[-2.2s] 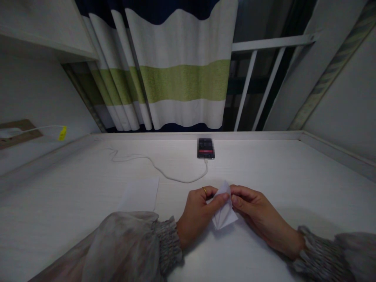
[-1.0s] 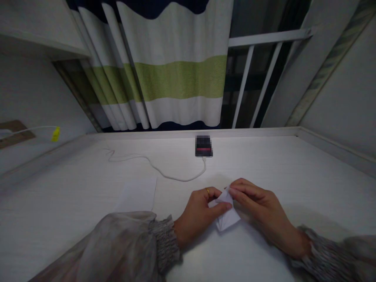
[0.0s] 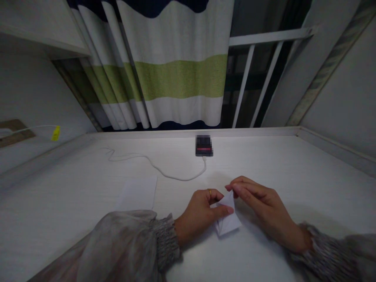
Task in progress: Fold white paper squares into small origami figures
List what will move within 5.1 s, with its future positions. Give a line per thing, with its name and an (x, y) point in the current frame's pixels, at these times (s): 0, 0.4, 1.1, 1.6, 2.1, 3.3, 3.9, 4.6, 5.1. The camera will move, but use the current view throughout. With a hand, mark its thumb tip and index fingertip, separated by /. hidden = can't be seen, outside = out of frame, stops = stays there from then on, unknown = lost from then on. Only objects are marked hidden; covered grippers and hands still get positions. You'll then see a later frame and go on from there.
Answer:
folded white origami paper: (227, 215) (227, 218) (226, 218) (227, 217) (219, 201) (219, 199) (219, 203) (219, 206) (224, 205)
left hand: (235, 212)/(228, 209) (235, 215)/(232, 211) (233, 214)/(231, 212) (234, 212)/(230, 211) (225, 193)/(223, 194) (222, 188)/(210, 181) (223, 187)/(216, 188) (215, 180)/(212, 194) (223, 191)/(215, 181)
right hand: (234, 189)/(226, 195) (233, 192)/(230, 193) (235, 183)/(233, 188) (232, 191)/(236, 203) (224, 197)/(223, 195) (215, 211)/(215, 194) (218, 218)/(216, 195) (221, 222)/(214, 196) (227, 215)/(223, 201)

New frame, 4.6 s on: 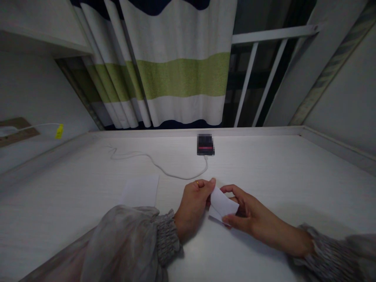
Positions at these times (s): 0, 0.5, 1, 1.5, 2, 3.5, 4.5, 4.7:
folded white origami paper: (222, 204) (227, 203) (230, 208) (230, 202) (229, 194) (226, 210) (231, 212) (232, 210)
left hand: (218, 178)/(214, 193) (226, 190)/(217, 180) (229, 191)/(222, 183) (222, 182)/(218, 180) (213, 177)/(212, 171) (220, 208)/(221, 200) (238, 233)/(229, 221) (233, 223)/(231, 225)
right hand: (223, 221)/(216, 195) (229, 214)/(225, 200) (229, 196)/(231, 209) (226, 205)/(228, 208) (232, 196)/(224, 195) (244, 218)/(233, 215) (241, 215)/(241, 222) (242, 215)/(242, 221)

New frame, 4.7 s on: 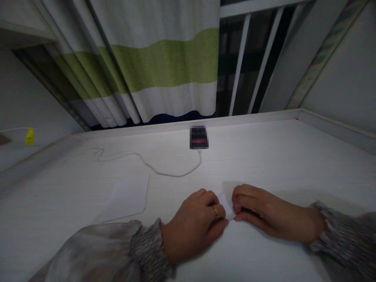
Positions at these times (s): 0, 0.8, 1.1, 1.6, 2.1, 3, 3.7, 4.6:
left hand: (227, 223)/(225, 224) (224, 216)/(222, 220) (225, 218)/(223, 221) (222, 212)/(221, 218) (220, 209)/(220, 213) stops
right hand: (237, 213)/(237, 219) (251, 212)/(250, 221) (243, 215)/(243, 218) (245, 211)/(243, 219) (242, 209)/(240, 215) (242, 222)/(228, 221) (251, 225)/(232, 219) (247, 227)/(232, 224)

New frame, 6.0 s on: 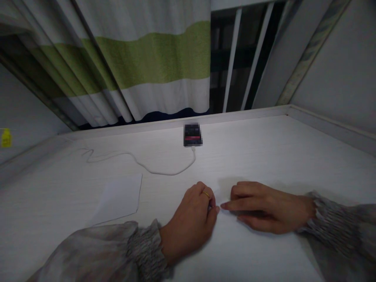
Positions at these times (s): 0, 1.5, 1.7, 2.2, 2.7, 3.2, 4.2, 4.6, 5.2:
folded white origami paper: (219, 201) (217, 202) (217, 201) (222, 208) (227, 210) (227, 209) (225, 210) (221, 211) (221, 209)
left hand: (215, 207)/(217, 209) (213, 209)/(213, 186) (209, 209)/(214, 184) (212, 207)/(219, 211) (222, 215)/(228, 211) (226, 221)/(229, 211) (228, 227)/(229, 212) (225, 225)/(230, 213) (230, 221)/(229, 207)
right hand: (241, 217)/(223, 212) (238, 219)/(234, 222) (238, 218)/(236, 223) (245, 244)/(229, 234) (243, 215)/(229, 208) (241, 218)/(231, 212) (229, 205)/(233, 210) (226, 202)/(230, 208) (226, 202)/(229, 208)

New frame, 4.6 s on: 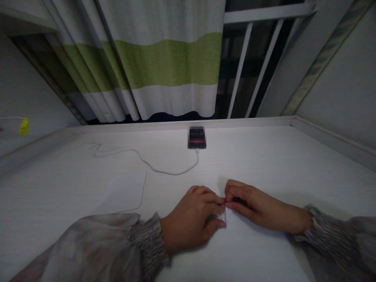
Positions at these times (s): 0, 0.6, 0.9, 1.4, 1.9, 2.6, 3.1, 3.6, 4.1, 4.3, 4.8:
left hand: (226, 226)/(231, 215) (231, 223)/(230, 210) (230, 224)/(227, 209) (230, 222)/(225, 217) (229, 221)/(225, 222) (235, 225)/(223, 220) (233, 225)/(224, 219) (231, 231)/(227, 216) (232, 229)/(234, 217) (230, 227)/(233, 218) (232, 221)/(234, 219)
right hand: (227, 204)/(231, 211) (228, 204)/(230, 210) (228, 204)/(230, 210) (230, 203)/(230, 210) (228, 201)/(227, 207) (229, 203)/(229, 208) (230, 202)/(230, 208) (230, 201)/(231, 205) (232, 201)/(231, 202) (232, 200)/(232, 201) (227, 201)/(229, 204)

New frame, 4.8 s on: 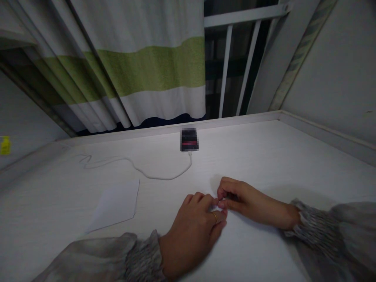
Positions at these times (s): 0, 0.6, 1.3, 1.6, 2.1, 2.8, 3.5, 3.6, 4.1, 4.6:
left hand: (225, 222)/(227, 219) (224, 240)/(229, 221) (217, 249)/(228, 232) (210, 214)/(219, 209) (216, 204)/(218, 198) (210, 204)/(213, 202) (210, 209)/(217, 213) (209, 211)/(216, 213) (211, 212)/(215, 217) (208, 216)/(213, 214)
right hand: (220, 201)/(221, 204) (221, 203)/(222, 206) (221, 204)/(222, 202) (223, 204)/(221, 195) (223, 203)/(221, 197) (224, 201)/(224, 205) (230, 210)/(220, 217) (232, 212)/(223, 220) (234, 212)/(224, 217) (237, 211)/(224, 217)

